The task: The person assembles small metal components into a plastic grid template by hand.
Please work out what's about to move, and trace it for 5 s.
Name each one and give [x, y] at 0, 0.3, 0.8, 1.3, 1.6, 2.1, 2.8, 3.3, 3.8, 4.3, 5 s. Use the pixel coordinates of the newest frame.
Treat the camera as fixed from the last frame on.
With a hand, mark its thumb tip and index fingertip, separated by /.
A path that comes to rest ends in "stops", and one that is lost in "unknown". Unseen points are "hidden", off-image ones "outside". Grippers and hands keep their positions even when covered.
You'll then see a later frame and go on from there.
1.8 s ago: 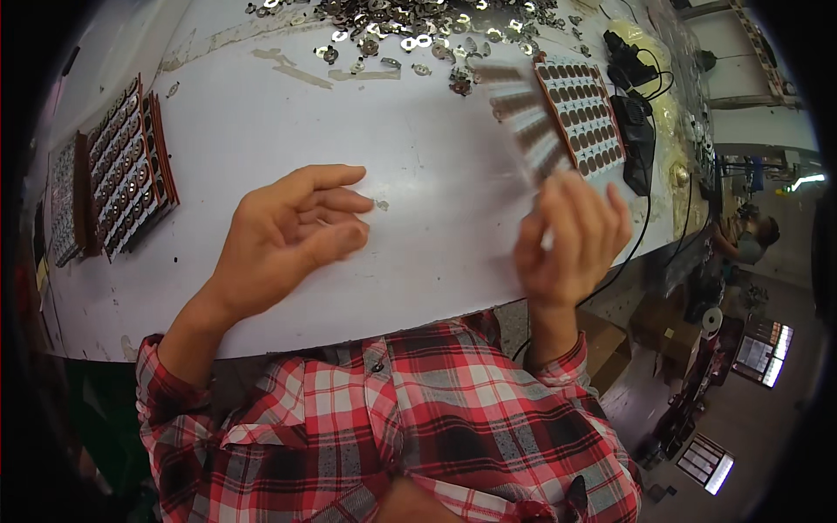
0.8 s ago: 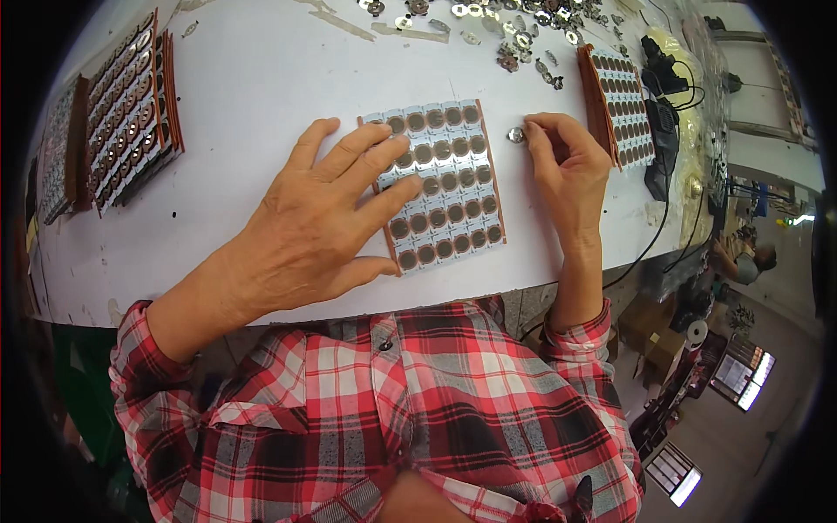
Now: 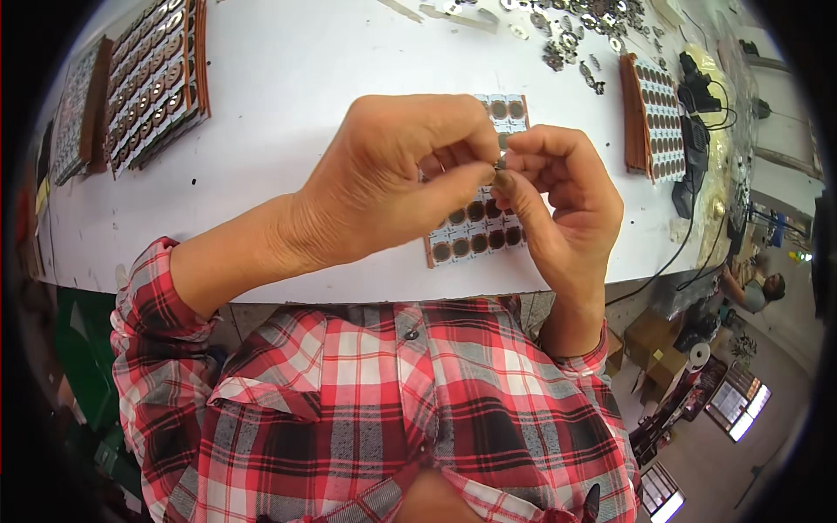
white grid sheet with brown circles and orange edges: [476, 186] [476, 186] [476, 186] [476, 186] [476, 186] [484, 189] [488, 187] [505, 174] [485, 168] [493, 179] [498, 187]
small round metal clip: [502, 166] [487, 151] [470, 156] [468, 147] [467, 142] [451, 124] [450, 123] [487, 132] [527, 143] [457, 114] [465, 125]
small round metal clip: [500, 165] [485, 149] [462, 142] [386, 96] [346, 75] [353, 60] stops
left hand: [475, 177]/[491, 149] [460, 205]/[462, 185] [452, 157]/[449, 160] [441, 224]/[451, 188] [353, 91]/[371, 59] [436, 273]/[468, 207] [437, 277]/[457, 221] [426, 233]/[447, 187] [437, 204]/[457, 172] [437, 256]/[458, 193] [459, 268]/[462, 210]
right hand: [500, 173]/[510, 140] [501, 162]/[510, 126] [473, 177]/[478, 143] [484, 152]/[477, 118] [501, 145]/[483, 135] [470, 121]/[467, 111] [470, 121]/[476, 109] [565, 132]/[572, 123] [548, 138]/[548, 118] [476, 119]/[478, 99] [482, 123]/[482, 117]

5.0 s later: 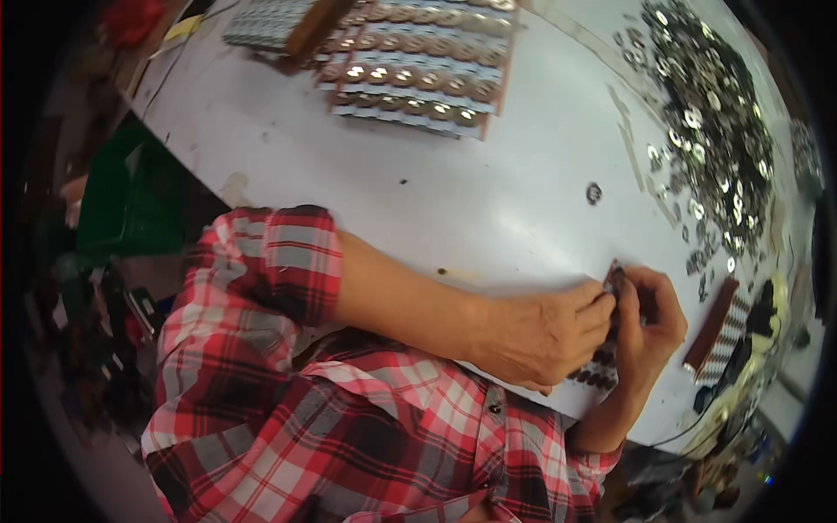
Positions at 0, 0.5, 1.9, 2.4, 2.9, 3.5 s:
small round metal clip: [594, 194] [594, 194] [591, 188] [638, 283] [624, 281] [624, 275]
right hand: [625, 280]/[627, 275] [625, 271]/[626, 262] [598, 196]/[605, 192] [635, 290]/[634, 279] [630, 280]/[626, 272] [622, 277]/[632, 265]

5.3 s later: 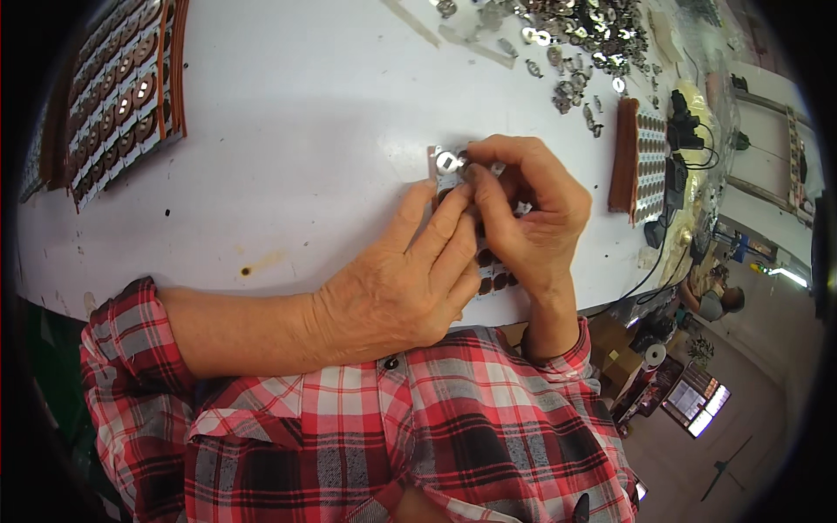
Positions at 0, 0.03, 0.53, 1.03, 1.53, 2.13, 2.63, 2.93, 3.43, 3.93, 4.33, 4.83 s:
small round metal clip: hidden hidden hidden [514, 105] [502, 165] [488, 156] [489, 161] [485, 157] stops
small round metal clip: hidden hidden hidden hidden hidden hidden hidden hidden [519, 68] [518, 113] [506, 161] [505, 149]
right hand: [480, 166]/[480, 146] [478, 169]/[478, 148] [550, 109]/[546, 83] [521, 104]/[522, 94] [515, 164]/[512, 151] [498, 156]/[495, 139] [496, 163]/[495, 144] [495, 167]/[489, 146] [526, 83]/[525, 64] [523, 116]/[517, 111] [512, 164]/[509, 161] [513, 150]/[517, 135]

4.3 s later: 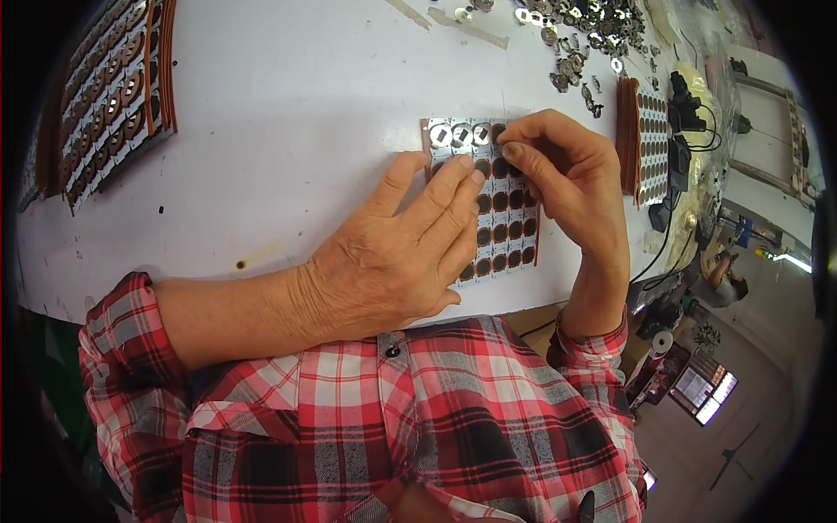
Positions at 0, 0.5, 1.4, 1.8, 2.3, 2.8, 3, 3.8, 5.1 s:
small round metal clip: hidden hidden hidden hidden [570, 83] [522, 132] [518, 134] [519, 135] [507, 126]
right hand: [509, 145]/[506, 142] [509, 131]/[513, 116] [500, 141]/[498, 123] [501, 141]/[498, 123] [571, 90]/[575, 76] [526, 140]/[518, 124] [520, 143]/[514, 124] [530, 137]/[520, 121] [561, 96]/[561, 82]

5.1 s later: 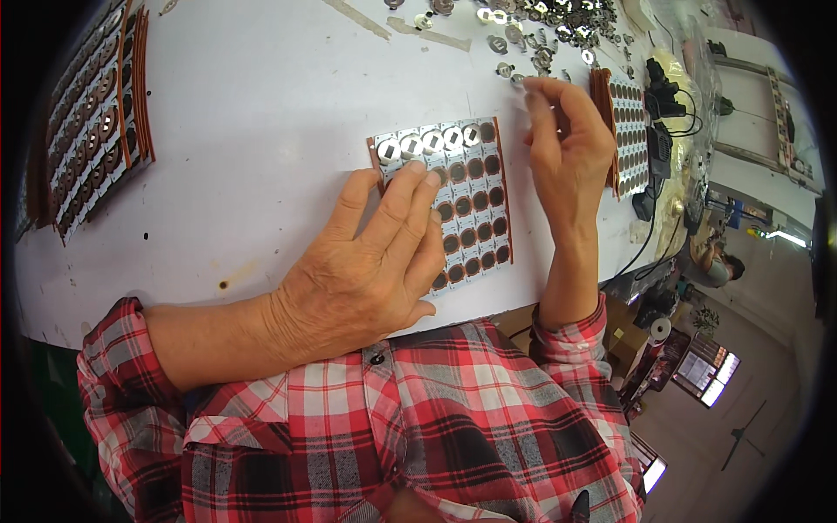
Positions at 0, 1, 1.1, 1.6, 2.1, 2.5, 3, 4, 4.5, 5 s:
white grid sheet with brown circles and orange edges: [443, 209] [443, 209] [443, 209] [443, 209] [443, 209] [443, 209] [443, 209] [443, 209] [459, 181] [454, 179]
small round metal clip: [519, 82] [501, 142] [502, 141] [493, 133] [494, 133] [500, 110] stops
small round metal clip: hidden hidden hidden [528, 93] [528, 93] [522, 87] [538, 97] [510, 99] [541, 107] [419, 159]
right hand: [532, 94]/[531, 80] [515, 138]/[501, 133] [516, 133]/[502, 130] [498, 137]/[496, 123] [499, 141]/[493, 126] [532, 102]/[525, 75] [555, 92]/[539, 88] [548, 102]/[545, 87] [548, 109]/[540, 92] [436, 161]/[433, 144]

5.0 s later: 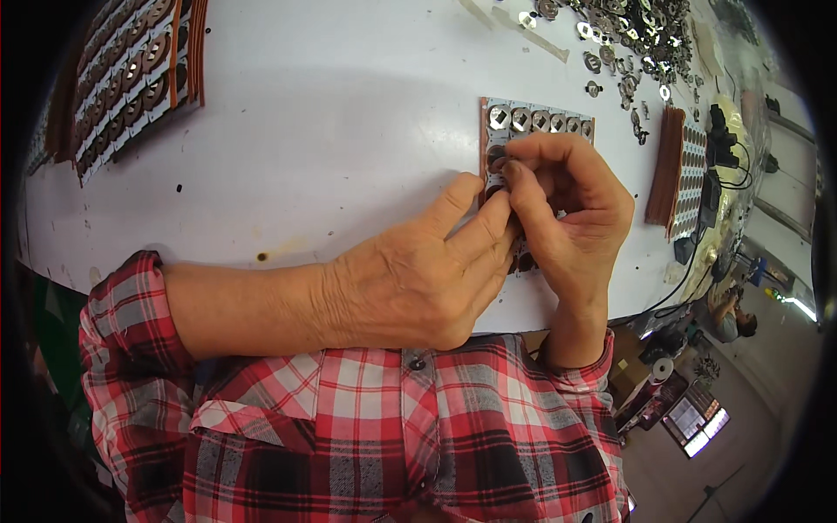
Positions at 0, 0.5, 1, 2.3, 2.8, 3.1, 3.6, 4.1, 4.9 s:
small round metal clip: [521, 119] [521, 119] [519, 120] [530, 210] hidden hidden hidden hidden hidden
small round metal clip: hidden hidden hidden hidden hidden [588, 79] [577, 92] [593, 100] [543, 144]
left hand: [469, 276]/[493, 239] [473, 279]/[498, 236] [469, 279]/[499, 236] [496, 219]/[525, 190] unknown
right hand: [514, 167]/[514, 149] [511, 165]/[506, 149] [531, 131]/[534, 103] [540, 206]/[546, 173] [604, 125]/[601, 117] [601, 102]/[603, 89] [589, 95]/[595, 82] [608, 96]/[605, 76] [552, 143]/[541, 136]

